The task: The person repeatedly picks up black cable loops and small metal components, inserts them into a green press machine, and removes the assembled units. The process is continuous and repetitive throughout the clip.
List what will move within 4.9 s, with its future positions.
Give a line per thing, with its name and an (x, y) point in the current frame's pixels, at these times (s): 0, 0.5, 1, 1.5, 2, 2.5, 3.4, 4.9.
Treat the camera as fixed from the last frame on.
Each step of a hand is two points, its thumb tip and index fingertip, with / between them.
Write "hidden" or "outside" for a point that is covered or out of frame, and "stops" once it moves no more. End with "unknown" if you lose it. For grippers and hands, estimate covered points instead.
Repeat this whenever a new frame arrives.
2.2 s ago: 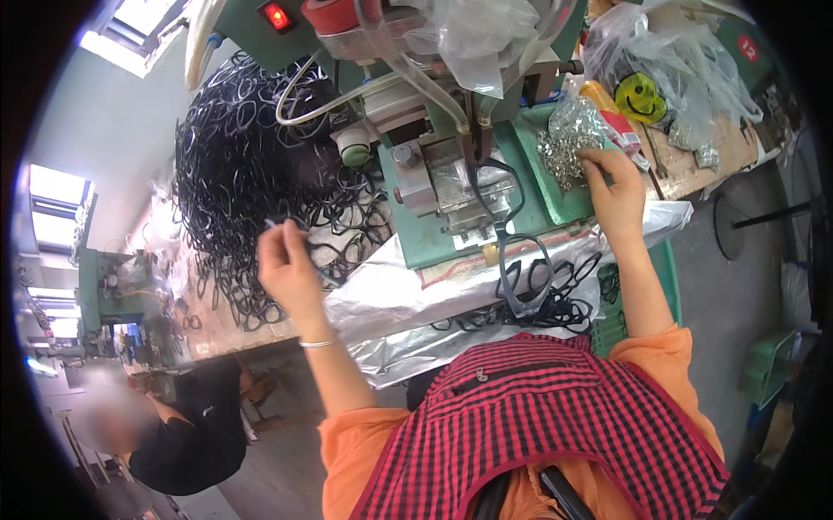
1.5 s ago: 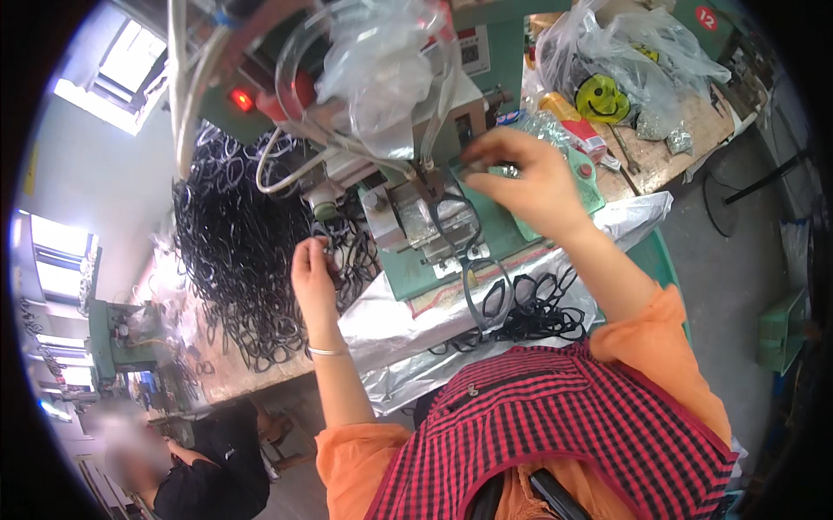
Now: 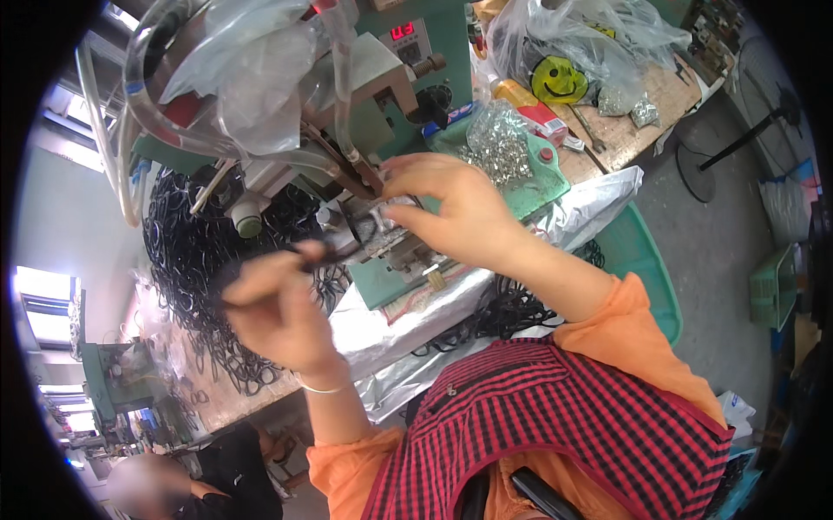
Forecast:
black eyeglass frame: (302, 257) (431, 262) (434, 265) (434, 265) (434, 265) (434, 265) hidden hidden
black eyeglass frame: hidden hidden hidden (283, 244) (271, 276) (264, 283) (277, 234) (437, 259)
left hand: (297, 275)/(290, 266) (425, 278)/(431, 271) (272, 282)/(288, 284) (275, 251)/(268, 226) (266, 283)/(273, 272) (268, 290)/(265, 287) (287, 255)/(265, 252) (307, 258)/(295, 256)
right hand: (401, 203)/(393, 179) (528, 190)/(529, 180) (527, 167)/(526, 159) (509, 168)/(504, 159) (457, 204)/(450, 152) (401, 191)/(406, 137) (407, 199)/(400, 144) (521, 174)/(518, 167)

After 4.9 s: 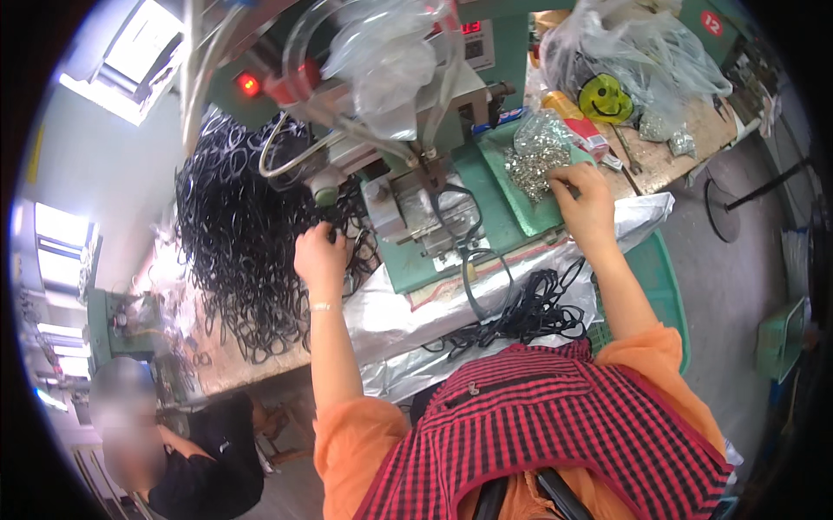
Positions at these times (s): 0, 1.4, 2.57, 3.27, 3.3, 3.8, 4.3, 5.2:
black eyeglass frame: (336, 234) (271, 198) (467, 250) (467, 250) (467, 250) (467, 250) hidden hidden
black eyeglass frame: hidden hidden hidden (323, 245) (328, 243) (299, 256) (283, 282) (465, 250)
left hand: (337, 234)/(326, 230) (286, 213)/(270, 199) (282, 275)/(281, 266) (335, 240)/(332, 247) (340, 239)/(336, 245) (297, 254)/(302, 247) (287, 248)/(282, 223) (446, 228)/(485, 239)
right hand: (560, 181)/(558, 174) (441, 194)/(439, 144) (555, 175)/(549, 166) (530, 201)/(525, 189) (514, 192)/(510, 180) (451, 181)/(463, 135) (441, 190)/(451, 135) (570, 170)/(564, 156)

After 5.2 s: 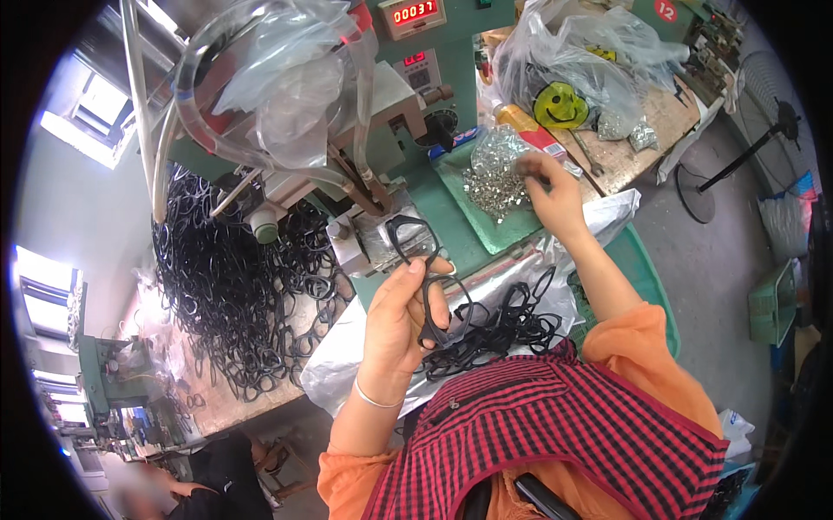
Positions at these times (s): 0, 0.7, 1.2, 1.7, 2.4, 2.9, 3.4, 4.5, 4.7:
black eyeglass frame: hidden hidden (226, 276) (283, 300) (413, 415) (259, 240) (437, 279) stops
left hand: (407, 260)/(446, 266) (297, 301)/(292, 291) (219, 265)/(219, 268) (271, 297)/(272, 301) (414, 408)/(405, 392) (257, 248)/(232, 239) (426, 291)/(425, 295) (305, 323)/(302, 319) (262, 294)/(262, 294)
right hand: (527, 185)/(520, 172) (521, 200)/(525, 197) (513, 213)/(515, 208) (520, 218)/(522, 210) (498, 201)/(495, 193) (394, 228)/(403, 175) (503, 217)/(491, 200) (506, 183)/(504, 175) (506, 189)/(503, 179)

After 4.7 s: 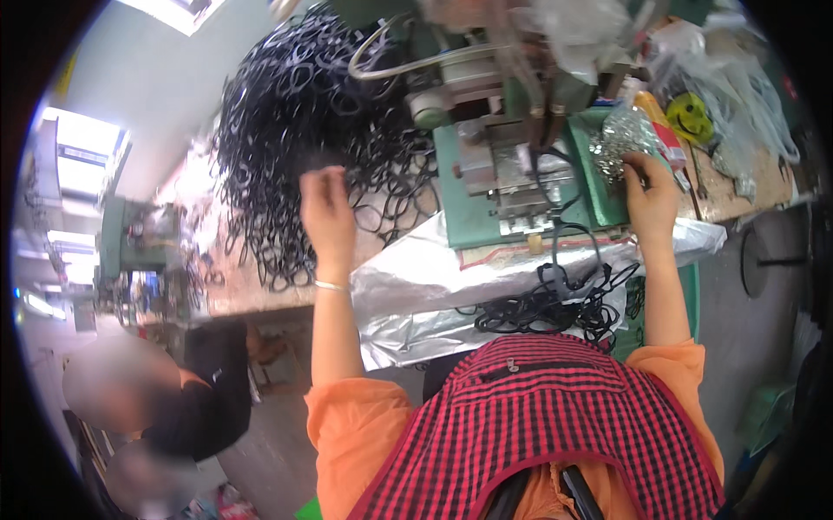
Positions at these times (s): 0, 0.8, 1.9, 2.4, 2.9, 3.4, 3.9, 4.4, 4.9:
black eyeglass frame: hidden (368, 176) (558, 223) (556, 232) (558, 227) (558, 227) (558, 227) (558, 227) hidden
black eyeglass frame: hidden hidden hidden hidden hidden (402, 167) (385, 199) (378, 94) (564, 224)
left hand: (337, 180)/(337, 180) (376, 166)/(370, 167) (535, 197)/(561, 215) (531, 247)/(544, 260) (348, 212)/(354, 205) (392, 168)/(387, 161) (377, 188)/(375, 187) (377, 115)/(352, 99) (548, 230)/(556, 232)
right hand: (629, 169)/(629, 159) (563, 142)/(571, 116) (653, 172)/(650, 159) (628, 195)/(633, 194) (632, 183)/(632, 175) (648, 207)/(651, 197) (551, 143)/(562, 108) (542, 147)/(550, 100) (641, 181)/(644, 161)

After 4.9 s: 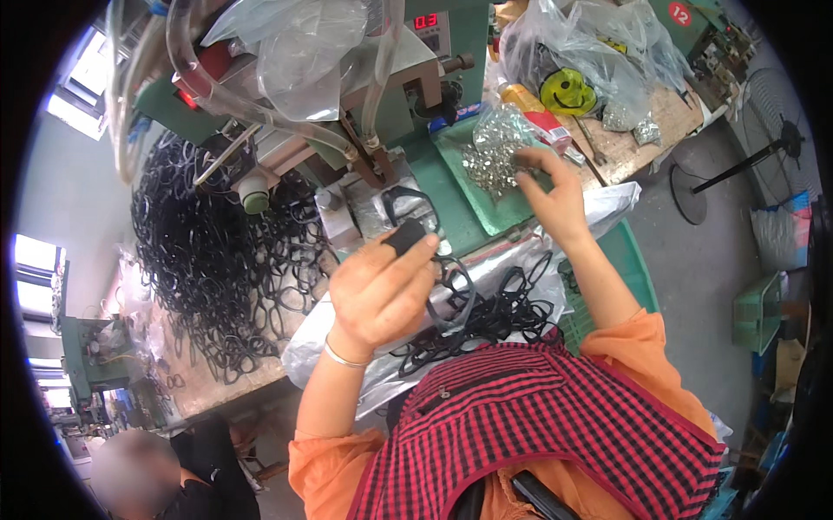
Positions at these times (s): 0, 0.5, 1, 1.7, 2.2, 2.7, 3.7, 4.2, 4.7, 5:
black eyeglass frame: hidden hidden hidden (255, 248) (226, 285) (434, 257) stops
black eyeglass frame: hidden hidden hidden hidden hidden hidden hidden (185, 210) (154, 320) (212, 262)
left hand: (425, 263)/(427, 264) (389, 308)/(378, 298) (254, 244)/(252, 238) (260, 245)/(267, 249) (211, 280)/(198, 264) (415, 275)/(423, 267) (289, 283)/(280, 278) (183, 220)/(179, 208) (151, 332)/(143, 312) (208, 275)/(200, 258)
right hand: (522, 172)/(520, 152) (513, 189)/(519, 187) (513, 179)/(511, 169) (419, 175)/(418, 142) (400, 182)/(404, 135) (488, 163)/(482, 137) (503, 170)/(500, 162) (518, 181)/(519, 173) (421, 176)/(423, 141) (404, 184)/(412, 137)

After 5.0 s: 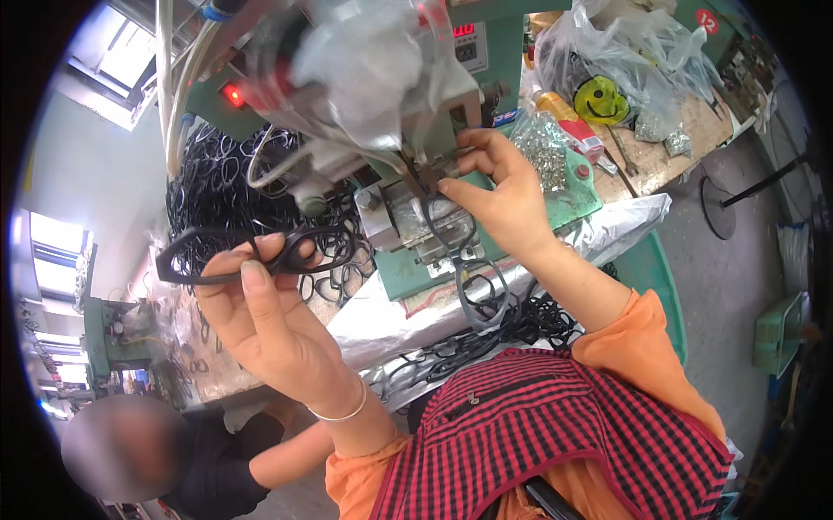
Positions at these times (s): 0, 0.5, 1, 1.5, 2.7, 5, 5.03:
black eyeglass frame: (256, 255) (377, 271) (465, 258) (463, 262) (463, 262) hidden hidden
black eyeglass frame: hidden hidden hidden hidden (264, 251) (512, 229) (512, 229)
left hand: (250, 266)/(243, 250) (393, 269)/(378, 263) (460, 269)/(466, 264) (354, 292)/(340, 281) (268, 245)/(284, 238) (291, 306)/(293, 315) (296, 295)/(298, 303)
right hand: (442, 190)/(452, 144) (492, 216)/(470, 173) (557, 193)/(551, 180) (560, 196)/(562, 193) (493, 205)/(497, 167) (541, 175)/(538, 166) (539, 174)/(536, 165)

